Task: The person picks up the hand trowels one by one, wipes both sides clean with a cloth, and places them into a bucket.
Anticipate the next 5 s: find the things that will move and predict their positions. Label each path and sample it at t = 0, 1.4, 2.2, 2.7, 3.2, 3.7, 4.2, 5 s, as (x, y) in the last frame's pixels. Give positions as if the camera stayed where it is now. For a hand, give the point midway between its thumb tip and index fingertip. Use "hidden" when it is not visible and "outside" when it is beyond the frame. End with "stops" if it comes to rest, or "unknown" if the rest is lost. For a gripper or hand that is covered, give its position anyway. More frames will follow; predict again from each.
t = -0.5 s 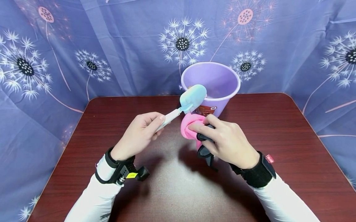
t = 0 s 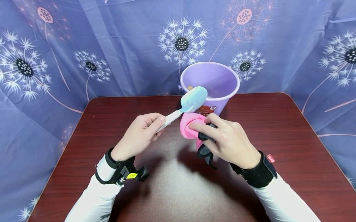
light blue hand trowel with white handle: (183, 110) (184, 113) (183, 115) (183, 113) (181, 109) (179, 93) (183, 76) (194, 76)
pink and black cloth: (197, 133) (216, 115) (207, 122) (201, 131) (201, 136) (202, 137) stops
left hand: (167, 124) (168, 126) (170, 126) (170, 125) (167, 121) (166, 103) (173, 82) (190, 74)
right hand: (201, 131) (220, 110) (209, 121) (204, 129) (203, 135) (204, 136) stops

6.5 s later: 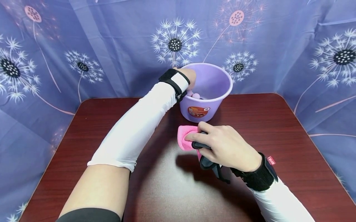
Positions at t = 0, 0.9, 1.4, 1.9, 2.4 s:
pink and black cloth: (195, 144) (192, 142) (187, 143) (180, 145) (177, 148)
right hand: (197, 145) (193, 143) (186, 140) (179, 140) (176, 141)

